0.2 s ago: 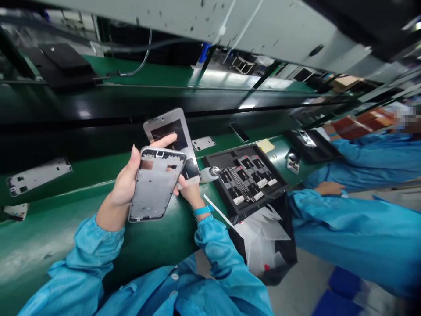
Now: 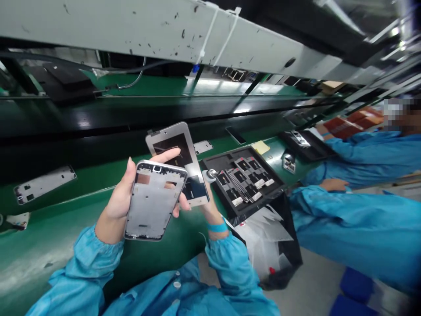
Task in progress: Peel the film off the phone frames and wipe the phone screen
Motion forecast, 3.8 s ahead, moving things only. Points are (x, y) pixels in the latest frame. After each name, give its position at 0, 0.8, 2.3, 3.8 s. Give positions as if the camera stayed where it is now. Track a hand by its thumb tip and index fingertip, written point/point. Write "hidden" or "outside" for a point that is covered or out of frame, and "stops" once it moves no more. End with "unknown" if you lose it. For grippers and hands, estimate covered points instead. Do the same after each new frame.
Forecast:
silver phone frame: (154, 200) (160, 203) (166, 186) (160, 185)
black phone screen panel: (179, 161) (223, 199) (167, 177) (156, 183)
left hand: (134, 153)/(182, 149) (130, 147)/(173, 141) (168, 160)/(162, 153) (129, 140)/(151, 146)
right hand: (202, 172)/(182, 175) (218, 234)/(199, 197) (160, 207)/(169, 171) (178, 213)/(176, 232)

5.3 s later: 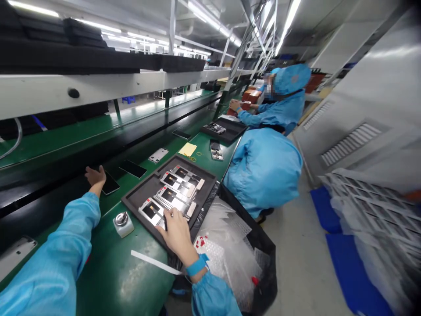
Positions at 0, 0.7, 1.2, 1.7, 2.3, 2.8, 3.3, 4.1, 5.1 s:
black phone screen panel: (109, 183) (116, 177) stops
silver phone frame: (158, 155) (164, 154) (128, 168) (25, 283) outside (103, 273) (79, 236) outside (36, 299)
black phone screen panel: (153, 212) (157, 218) (155, 216) (154, 214) (42, 295) outside outside hidden outside
left hand: (130, 157)/(127, 156) (165, 151)/(163, 149) (114, 165)/(102, 149) outside outside outside outside unknown
right hand: (158, 226)/(161, 213) (160, 232)/(165, 216) (161, 228)/(165, 217) (156, 208)/(166, 212) outside (24, 311)/(54, 272) (54, 280)/(69, 282) unknown

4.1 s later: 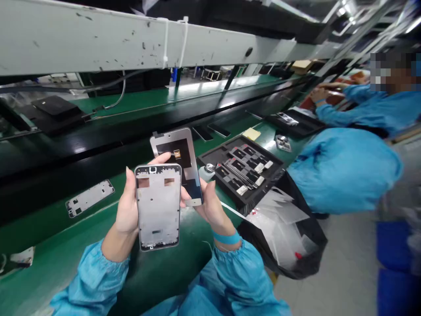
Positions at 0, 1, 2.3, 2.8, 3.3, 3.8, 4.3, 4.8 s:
silver phone frame: (159, 206) (154, 193) (157, 192) (155, 193) (163, 200) (164, 196) (161, 197) (181, 223)
black phone screen panel: hidden (201, 198) (177, 192) (172, 202) (178, 196) (169, 192) (162, 196) (182, 224)
left hand: (128, 163)/(172, 154) (119, 167)/(150, 152) (145, 176)/(147, 159) (142, 178)/(144, 160) (160, 186)/(158, 165) (170, 184)/(161, 168) (138, 166)/(165, 161) (166, 186)/(195, 191)

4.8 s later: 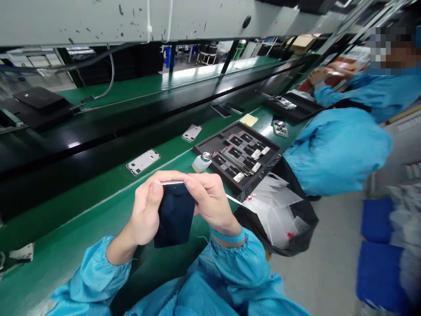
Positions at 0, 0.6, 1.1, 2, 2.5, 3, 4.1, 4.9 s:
silver phone frame: (174, 212) (149, 185) (141, 178) hidden hidden hidden hidden hidden
black phone screen panel: (175, 213) (149, 185) (142, 177) (134, 177) (103, 169) (93, 170) (120, 169) hidden
white wiping cloth: hidden hidden hidden hidden hidden (138, 212) (153, 211) (148, 201)
left hand: (156, 176)/(188, 179) (107, 141)/(134, 145) (108, 144)/(126, 146) (67, 146)/(113, 141) (25, 163)/(63, 140) (9, 187)/(49, 149) (59, 165)/(88, 145) unknown
right hand: (184, 175)/(187, 202) (174, 206)/(181, 230) (161, 201)/(164, 224) (172, 188)/(166, 218) (149, 189)/(149, 191) (135, 201)/(145, 206) (155, 198)/(159, 196) (238, 161)/(239, 156)

